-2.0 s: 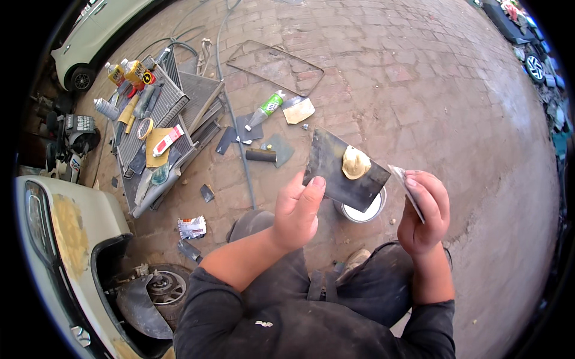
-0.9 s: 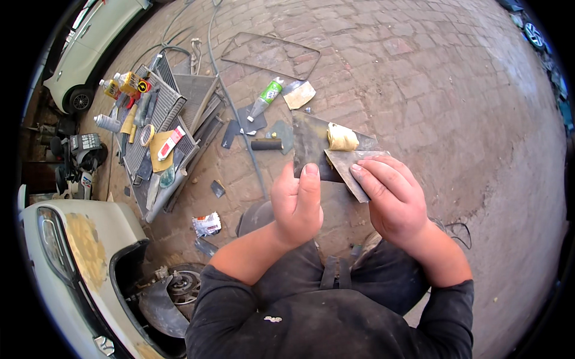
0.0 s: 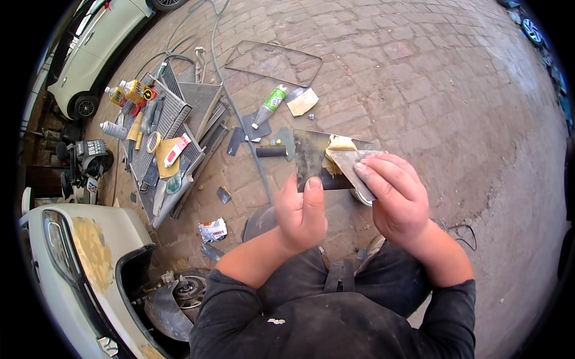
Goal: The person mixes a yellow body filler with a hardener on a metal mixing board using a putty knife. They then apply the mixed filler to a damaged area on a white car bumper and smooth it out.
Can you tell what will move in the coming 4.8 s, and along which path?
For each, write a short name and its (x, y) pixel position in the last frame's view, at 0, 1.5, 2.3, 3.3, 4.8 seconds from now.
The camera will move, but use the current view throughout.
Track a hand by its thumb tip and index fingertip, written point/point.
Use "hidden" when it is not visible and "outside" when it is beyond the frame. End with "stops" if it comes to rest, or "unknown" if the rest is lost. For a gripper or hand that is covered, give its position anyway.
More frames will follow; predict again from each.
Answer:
dark metal mixing board: (331, 161) (346, 224) (329, 172) (369, 178) (357, 172)
flat metal putty knife: (356, 170) (364, 253) (389, 164) (434, 159) (426, 141)
lump of yellow body filler: (339, 151) (348, 233) (349, 163) (430, 147) (367, 161)
left hand: (312, 182)/(316, 181) (320, 200)/(351, 189) (318, 199)/(318, 176) (345, 176)/(366, 162) (323, 170)/(348, 160)
right hand: (376, 188)/(365, 167) (365, 261)/(354, 268) (402, 164)/(392, 146) (426, 186)/(429, 140) (436, 147)/(431, 127)

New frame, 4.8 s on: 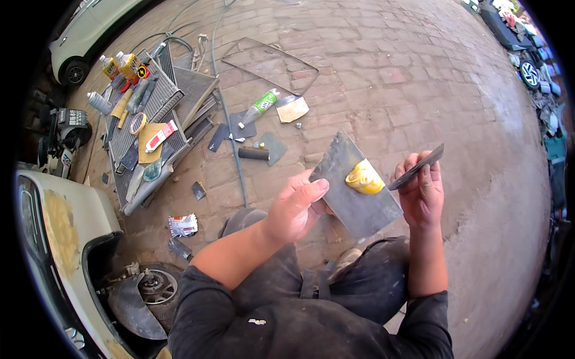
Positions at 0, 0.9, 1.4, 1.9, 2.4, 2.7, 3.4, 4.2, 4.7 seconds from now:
dark metal mixing board: (354, 187) (331, 168) (331, 173) (330, 172) (330, 175) (333, 180) (330, 180) (333, 238) (338, 187)
flat metal putty knife: (418, 167) (360, 189) (354, 190) (349, 191) (356, 188) (363, 183) (361, 184) (369, 233) (381, 181)
lump of yellow body filler: (365, 178) (342, 159) (343, 162) (339, 164) (340, 165) (339, 172) (336, 176) (339, 249) (349, 186)
left hand: (323, 181)/(345, 174) (315, 187)/(313, 201) (317, 194)/(317, 194) (314, 194)/(315, 192) (316, 194)/(316, 191) (316, 197)/(316, 195) (312, 199)/(314, 191) (316, 205)/(343, 204) (303, 206)/(313, 192)
right hand: (426, 174)/(424, 155) (364, 211)/(360, 187) (362, 211)/(359, 187) (363, 210)/(359, 188) (366, 205)/(367, 182) (367, 202)/(366, 181) (367, 207)/(368, 183) (359, 244)/(359, 241) (389, 191)/(382, 171)

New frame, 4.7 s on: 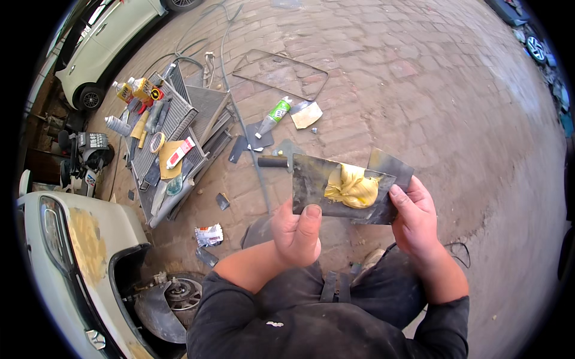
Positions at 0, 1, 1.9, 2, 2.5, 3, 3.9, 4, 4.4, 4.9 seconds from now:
dark metal mixing board: (341, 188) (365, 196) (374, 200) (368, 211) (362, 197) (342, 174) (331, 173) (331, 174) (335, 176) (336, 180)
flat metal putty knife: (388, 180) (387, 180) (426, 202) (412, 233) (406, 174) (369, 197) (360, 190) (365, 188) (366, 187) (369, 182)
lump of yellow body filler: (352, 187) (374, 182) (420, 191) (402, 217) (371, 190) (353, 164) (344, 161) (344, 165) (344, 166) (343, 173)
left hand: (307, 209)/(317, 195) (360, 224)/(358, 191) (346, 194)/(367, 183) (346, 199)/(368, 185) (330, 196)/(353, 181) (324, 191)/(333, 193) (316, 187)/(321, 195) (316, 191)/(319, 192) (320, 195)/(320, 199) (323, 198)/(321, 197)
right hand: (397, 188)/(389, 169) (394, 180)/(385, 166) (407, 203)/(409, 161) (397, 206)/(376, 178) (402, 186)/(398, 166) (382, 214)/(376, 191) (375, 207)/(368, 184) (377, 204)/(371, 182) stops

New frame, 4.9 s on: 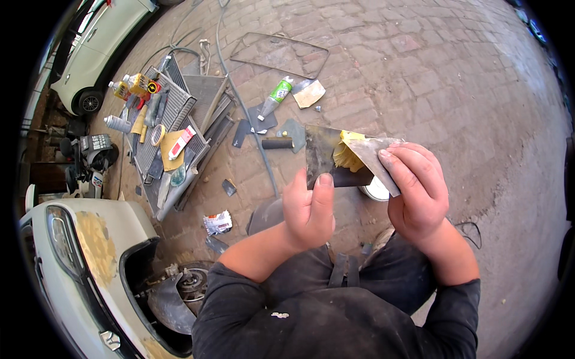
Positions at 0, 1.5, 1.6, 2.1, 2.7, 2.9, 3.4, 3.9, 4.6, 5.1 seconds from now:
dark metal mixing board: (341, 159) (348, 220) (347, 227) (336, 165) (369, 170) (367, 166) (377, 201) (348, 145) (347, 146) (348, 150)
flat metal putty knife: (377, 160) (371, 249) (385, 231) (404, 158) (395, 152) (450, 128) (416, 214) (385, 171) (385, 162) (377, 164)
lump of yellow body filler: (348, 151) (356, 225) (353, 237) (352, 158) (383, 154) (453, 111) (390, 205) (362, 136) (359, 138) (357, 141)
left hand: (327, 179)/(326, 177) (322, 197)/(358, 180) (319, 195)/(357, 186) (315, 192)/(317, 167) (367, 198)/(364, 178) (343, 176)/(357, 166) (348, 191)/(376, 170) (331, 168)/(336, 173) (331, 169)/(332, 177) (330, 173)/(334, 172)
right hand: (389, 182)/(382, 157) (373, 249)/(366, 254) (376, 235)/(376, 234) (421, 161)/(411, 136) (409, 154)/(398, 135) (455, 146)/(455, 112) (380, 188)/(372, 163) (395, 190)/(387, 168) (392, 182)/(382, 160) (387, 187)/(373, 164)

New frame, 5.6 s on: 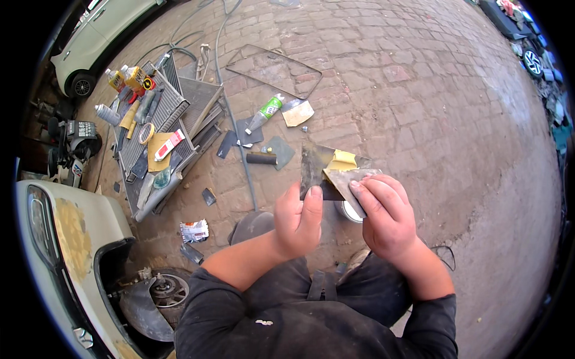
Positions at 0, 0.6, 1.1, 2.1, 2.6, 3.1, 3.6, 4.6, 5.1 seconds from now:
dark metal mixing board: (332, 173) (337, 178) (334, 177) (342, 240) (319, 170) (346, 190) (354, 193) (375, 228) (370, 225)
flat metal putty knife: (354, 187) (369, 179) (361, 182) (367, 254) (392, 183) (376, 182) (429, 166) (417, 182) (396, 194)
lump of yellow body filler: (341, 163) (344, 177) (340, 176) (342, 252) (332, 172) (355, 181) (430, 154) (385, 222) (380, 219)
left hand: (317, 193)/(319, 191) (322, 198)/(319, 189) (320, 196)/(319, 191) (319, 211)/(349, 207) (289, 194)/(296, 164) (336, 211)/(339, 189) (334, 196)/(346, 195) (354, 211)/(375, 208) (352, 208)/(372, 208)
right hand: (371, 207)/(363, 184) (377, 202)/(370, 180) (373, 203)/(365, 182) (360, 260)/(359, 259) (408, 186)/(402, 163) (382, 183)/(373, 169) (439, 178)/(441, 150) (411, 180)/(401, 169) (382, 190)/(364, 184)

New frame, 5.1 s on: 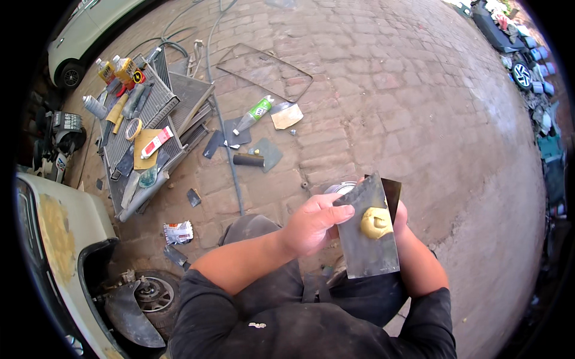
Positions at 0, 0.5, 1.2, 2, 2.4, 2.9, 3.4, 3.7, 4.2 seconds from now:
dark metal mixing board: (367, 228) (354, 187) (332, 166) (331, 171) (331, 172) (335, 178) (334, 180) (336, 181) (330, 182)
flat metal putty knife: (390, 198) (402, 179) (353, 194) (360, 189) (359, 190) (364, 187) (360, 187) (361, 189) (366, 186)
lump of yellow body filler: (376, 223) (359, 180) (338, 162) (338, 163) (337, 165) (337, 175) (336, 177) stops
left hand: (350, 212)/(368, 211) (323, 183)/(343, 173) (314, 183)/(320, 188) (314, 185)/(313, 197) (314, 187)/(311, 198) (316, 193)/(310, 205) (318, 199)/(314, 204) (319, 200)/(317, 200) (308, 202)/(313, 194)
right hand: (377, 195)/(358, 189) (400, 182)/(392, 163) (362, 217)/(356, 194) (365, 211)/(361, 189) (367, 210)/(364, 190) (369, 206)/(367, 187) (371, 205)/(370, 187) (375, 204)/(373, 187) (370, 208)/(369, 188)

